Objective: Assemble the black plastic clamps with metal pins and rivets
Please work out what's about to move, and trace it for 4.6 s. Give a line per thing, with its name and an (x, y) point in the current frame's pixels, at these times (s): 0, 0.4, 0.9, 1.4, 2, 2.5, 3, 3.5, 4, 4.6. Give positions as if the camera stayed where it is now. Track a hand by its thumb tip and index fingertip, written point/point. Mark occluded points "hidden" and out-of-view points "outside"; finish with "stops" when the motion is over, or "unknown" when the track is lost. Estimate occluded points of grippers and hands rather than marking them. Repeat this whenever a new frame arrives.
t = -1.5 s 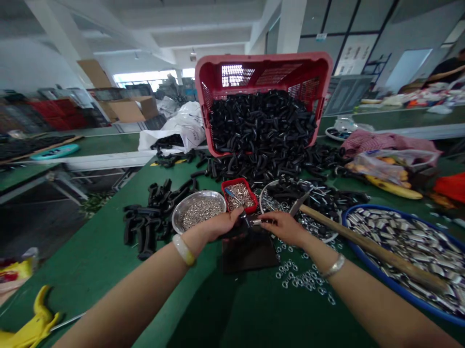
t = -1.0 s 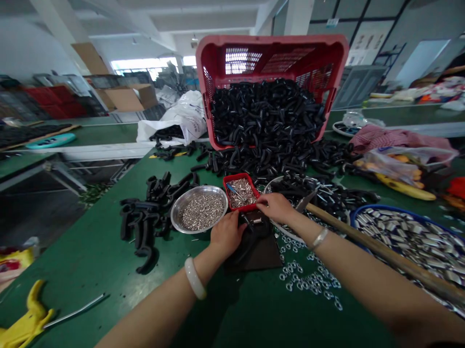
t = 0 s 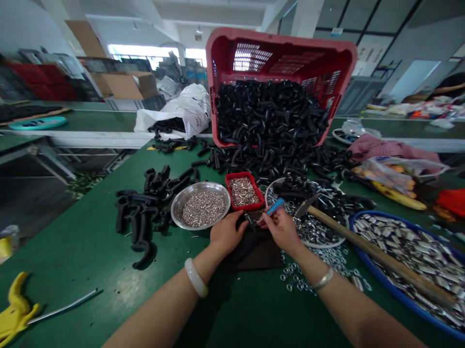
blue-handled pick tool: (272, 209) (269, 216) (269, 210) (271, 210) (272, 214) (242, 218) (277, 205) (268, 210) (243, 207) (256, 206)
right hand: (263, 214)/(266, 211) (261, 219)/(261, 216) (257, 214)/(262, 213) (261, 215)/(263, 212) (263, 218)/(264, 214) (250, 223)/(245, 218) (267, 208)/(266, 203) (261, 216)/(263, 213) (248, 215)/(244, 206) (263, 204)/(259, 204)

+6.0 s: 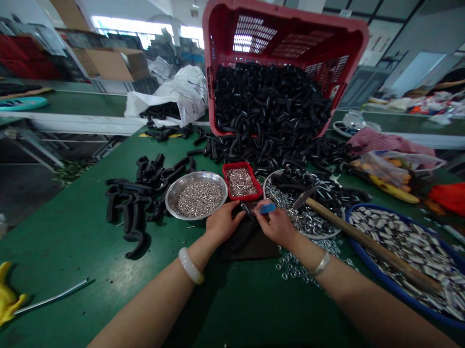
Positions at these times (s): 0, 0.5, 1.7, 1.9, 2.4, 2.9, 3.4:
blue-handled pick tool: (266, 209) (243, 236) (274, 206) (273, 202) (251, 202) (253, 201) (265, 181)
right hand: (256, 212)/(255, 210) (253, 218)/(248, 217) (262, 209)/(262, 207) (260, 206)/(262, 204) (250, 210)/(246, 206) (254, 204)/(250, 202) (256, 192)/(256, 190)

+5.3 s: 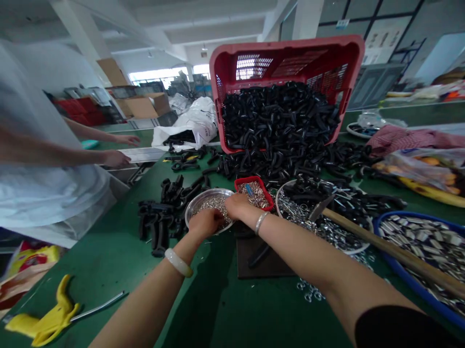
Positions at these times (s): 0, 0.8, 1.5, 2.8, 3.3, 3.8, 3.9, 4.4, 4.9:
left hand: (224, 219)/(221, 218) (222, 213)/(220, 213) (260, 225)/(258, 225) (260, 226)/(259, 227) (259, 226)/(259, 227) (259, 225)/(258, 227) (258, 225)/(258, 226) (263, 225)/(264, 224) (262, 228)/(263, 230)
right hand: (226, 211)/(227, 209) (278, 220)/(275, 222) (281, 219)/(277, 221) (283, 223)/(279, 224) (282, 221)/(279, 222) (281, 222)/(278, 223) (283, 224)/(278, 223) (276, 223)/(269, 217) (265, 228)/(261, 228)

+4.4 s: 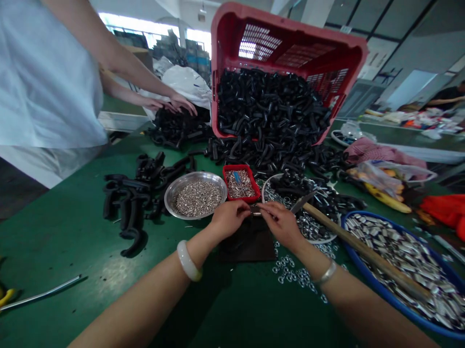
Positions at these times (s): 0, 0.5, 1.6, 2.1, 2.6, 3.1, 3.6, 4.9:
left hand: (249, 213)/(250, 213) (249, 216)/(249, 218) (239, 216)/(241, 214) (237, 217)/(238, 216) (237, 217)/(237, 217) (246, 213)/(246, 215) (249, 214)/(248, 215) (248, 217)/(250, 217)
right hand: (263, 213)/(256, 206) (252, 216)/(248, 216) (256, 221)/(249, 215) (254, 220)/(247, 217) (256, 224)/(249, 217) (262, 235)/(251, 212) (264, 238)/(259, 212) (264, 239)/(255, 217)

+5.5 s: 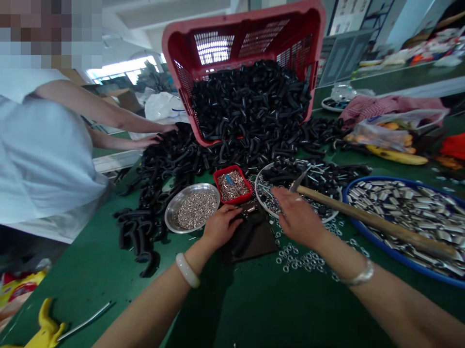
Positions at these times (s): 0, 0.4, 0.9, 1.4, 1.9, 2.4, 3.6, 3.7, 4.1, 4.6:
black plastic clamp: (246, 226) (250, 223) (250, 222) (250, 225) (249, 224) (246, 223) (144, 284) (148, 278) (153, 275) (153, 275)
wooden-handled hammer: (368, 218) (350, 216) (308, 229) (308, 227) (309, 214) (293, 222) (323, 202) (327, 207) (352, 230) (352, 230)
left hand: (240, 220)/(243, 210) (252, 233)/(249, 217) (243, 238)/(247, 217) (242, 240)/(247, 217) (240, 239)/(244, 214) (239, 235)/(233, 213) (143, 304)/(128, 291) (148, 296)/(136, 284) (157, 243)/(155, 229) (139, 216)/(144, 211)
right hand: (286, 215)/(275, 194) (348, 223)/(343, 219) (317, 240)/(302, 214) (318, 242)/(301, 217) (322, 233)/(309, 201) (304, 237)/(289, 210) (323, 213)/(322, 203) unknown

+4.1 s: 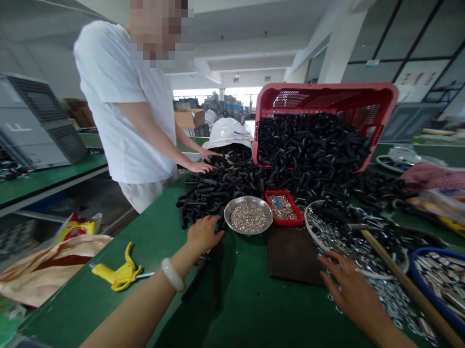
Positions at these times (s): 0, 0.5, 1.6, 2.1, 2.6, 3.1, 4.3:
black plastic clamp handle: hidden hidden (333, 206) (313, 233) (329, 267) hidden (325, 257)
small metal spring: hidden hidden hidden hidden outside (400, 277) (350, 261)
left hand: (222, 233)/(219, 221) (207, 207)/(208, 204) (318, 249)/(317, 243) (326, 238)/(321, 235) (331, 273)/(334, 273) (343, 268)/(349, 274) (346, 259)/(337, 255)
right hand: (326, 274)/(320, 260) (316, 280)/(311, 269) (335, 209)/(333, 204) (452, 281)/(453, 282) outside (404, 278)/(398, 270) (357, 252)/(352, 261)

